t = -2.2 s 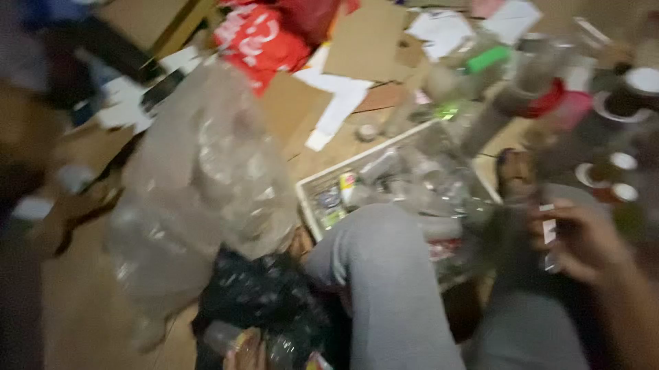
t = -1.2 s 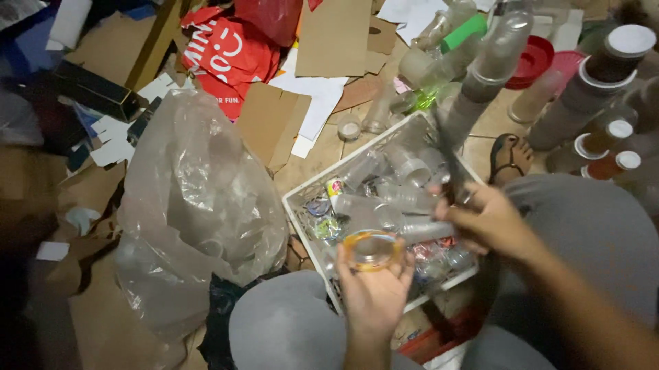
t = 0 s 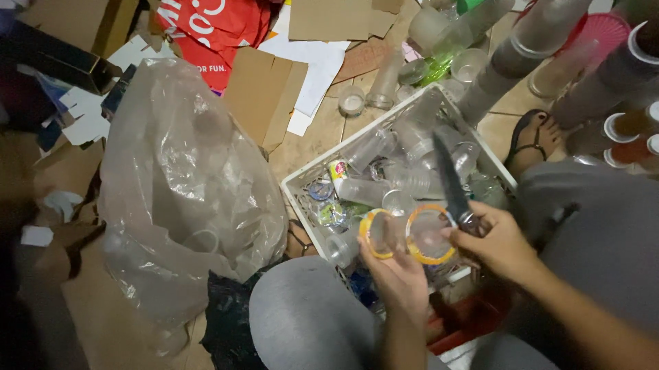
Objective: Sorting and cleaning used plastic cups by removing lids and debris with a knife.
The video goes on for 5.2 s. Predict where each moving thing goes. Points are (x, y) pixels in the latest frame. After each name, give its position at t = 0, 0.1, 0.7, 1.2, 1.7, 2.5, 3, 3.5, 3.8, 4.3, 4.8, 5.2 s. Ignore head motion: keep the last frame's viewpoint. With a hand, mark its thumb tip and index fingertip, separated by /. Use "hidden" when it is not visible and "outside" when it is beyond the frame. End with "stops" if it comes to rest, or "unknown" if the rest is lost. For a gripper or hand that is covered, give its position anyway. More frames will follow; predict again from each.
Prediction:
kitchen knife: (454, 190) (465, 187) (466, 182) (452, 193) (450, 191) (410, 244) (405, 249) (409, 241) (407, 246) stops
clear plastic cup with orange and blue rim: (430, 233) (432, 230) (427, 224) (404, 245) (410, 245) (327, 241) (332, 242) stops
left hand: (361, 242)/(381, 220) (358, 241)/(380, 219) (403, 237)/(417, 217) (375, 240)/(393, 220) (372, 242)/(393, 217) (310, 251)/(308, 227) (320, 251)/(314, 224) (317, 249)/(313, 224) (317, 247)/(311, 221) (313, 250)/(311, 224) (315, 251)/(307, 226) (313, 250)/(313, 225)
right hand: (447, 237)/(444, 225) (454, 233)/(455, 223) (452, 231)/(451, 210) (449, 244)/(447, 219) (446, 244)/(445, 226) (438, 260)/(413, 232) (441, 267)/(410, 240) (443, 260)/(415, 231) (443, 264)/(411, 236) (445, 268)/(410, 242) stops

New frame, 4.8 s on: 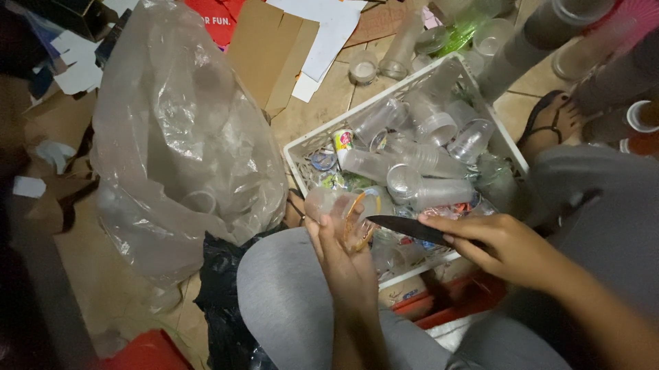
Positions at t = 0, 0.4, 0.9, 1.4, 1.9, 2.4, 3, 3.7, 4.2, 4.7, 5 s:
kitchen knife: (420, 230) (420, 228) (422, 227) (423, 223) (426, 221) (424, 219) (424, 217) (426, 214) (431, 213) (435, 207) (430, 206)
clear plastic cup with orange and blue rim: (343, 216) (345, 214) (348, 211) (359, 209) (376, 209) (374, 208) (358, 198) (371, 198) (395, 198) (390, 193) (380, 190)
left hand: (327, 223)/(318, 197) (324, 222)/(324, 196) (323, 217)/(326, 198) (336, 218)/(338, 196) (357, 214)/(350, 196) (354, 215)/(346, 201) (332, 210)/(337, 183) (346, 211)/(359, 194) (375, 208)/(374, 187) (371, 205)/(364, 186) (358, 205)/(360, 193)
right hand: (461, 249)/(425, 221) (461, 247)/(425, 219) (463, 245)/(428, 216) (459, 242)/(427, 211) (458, 238)/(428, 207) (456, 238)/(426, 205) (461, 238)/(430, 205) (460, 234)/(430, 204) (460, 229)/(431, 201) (465, 224)/(436, 196) (465, 228)/(435, 198)

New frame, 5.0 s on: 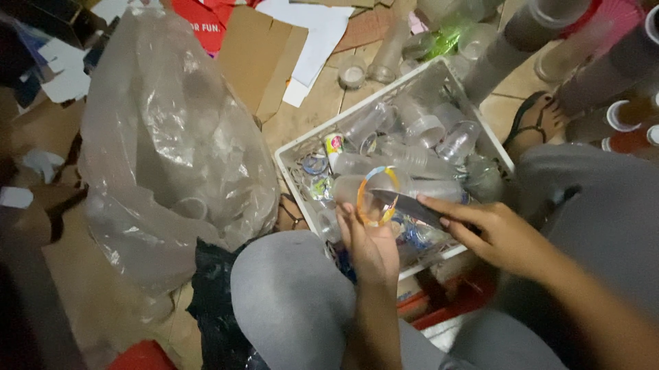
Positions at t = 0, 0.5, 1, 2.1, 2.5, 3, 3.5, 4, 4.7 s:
clear plastic cup with orange and blue rim: (369, 194) (351, 198) (363, 197) (375, 194) (366, 192) (354, 192) (354, 199) (351, 199) (358, 196)
left hand: (348, 210)/(350, 198) (336, 214)/(338, 208) (341, 212)/(350, 197) (358, 210)/(364, 198) (348, 210)/(354, 199) (347, 210)/(330, 198) (327, 212)/(320, 195) (338, 209)/(317, 193) (342, 209)/(322, 191)
right hand: (453, 231)/(423, 202) (455, 235)/(423, 210) (453, 236)/(421, 211) (443, 229)/(420, 206) (443, 230)/(418, 206) (449, 233)/(420, 212) stops

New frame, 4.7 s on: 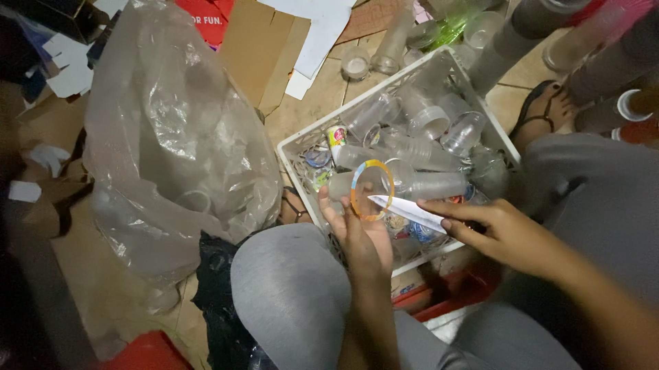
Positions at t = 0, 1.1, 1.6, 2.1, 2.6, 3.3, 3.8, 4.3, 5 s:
clear plastic cup with orange and blue rim: (362, 189) (359, 189) (358, 187) (359, 187) (356, 186) (354, 186) (371, 189) (378, 191) (382, 190)
left hand: (346, 202)/(326, 184) (344, 200)/(319, 185) (351, 199)/(321, 181) (347, 199)/(320, 180) (343, 197)/(315, 182) (342, 200)/(319, 185) (355, 201)/(329, 184) (362, 203)/(335, 185) (369, 206)/(344, 191)

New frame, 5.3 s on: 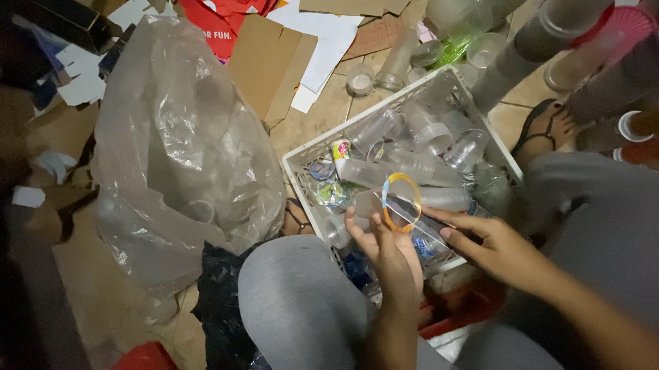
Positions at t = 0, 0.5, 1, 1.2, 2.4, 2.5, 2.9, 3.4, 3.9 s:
clear plastic cup with orange and blue rim: (389, 203) (389, 205) (384, 201) (386, 203) (371, 209) (370, 210) (381, 211) (376, 204) (372, 204)
left hand: (376, 219)/(352, 204) (377, 220)/(351, 206) (371, 216)/(351, 197) (378, 216)/(357, 203) (353, 217)/(336, 208) (352, 218)/(335, 208) (365, 219)/(347, 210) (358, 216)/(339, 207) (351, 216)/(336, 204)
right hand: (448, 237)/(425, 213) (447, 238)/(425, 214) (459, 235)/(432, 212) (466, 236)/(437, 212) (463, 247)/(432, 223) (464, 246)/(433, 224) (460, 245)/(431, 224) (453, 249)/(426, 227) (453, 247)/(427, 224)

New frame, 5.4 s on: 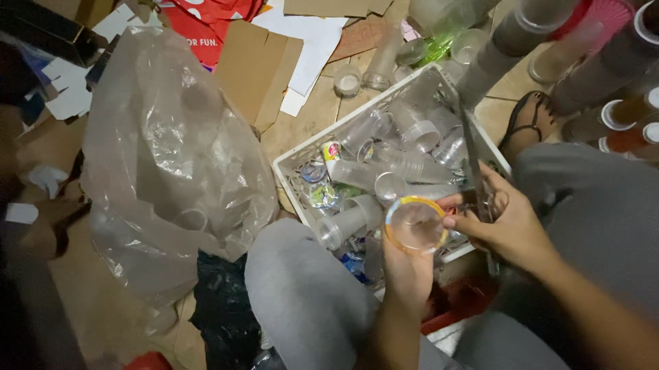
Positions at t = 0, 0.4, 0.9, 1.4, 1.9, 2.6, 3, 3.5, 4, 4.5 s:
kitchen knife: (478, 185) (486, 177) (477, 178) (469, 181) (462, 176) (424, 217) (421, 221) (423, 225) (427, 222) (430, 213)
clear plastic cup with orange and blue rim: (415, 225) (430, 228) (426, 231) (426, 230) (422, 227) (381, 222) (380, 221) (379, 222) (383, 218) (395, 214)
left hand: (405, 219)/(419, 203) (401, 217)/(409, 206) (398, 218)/(403, 208) (396, 217)/(402, 205) (395, 221)/(404, 195) (360, 233)/(348, 194) (360, 233)/(346, 192) (363, 235)/(345, 194) (376, 233)/(348, 195) (396, 235)/(367, 190)
right hand: (455, 225)/(464, 163) (464, 226)/(480, 160) (458, 227)/(472, 161) (455, 226)/(468, 163) (450, 226)/(465, 160) (436, 222)/(416, 199) (434, 227)/(413, 196) (434, 229)/(412, 201) (439, 224)/(417, 194) (442, 216)/(421, 187)

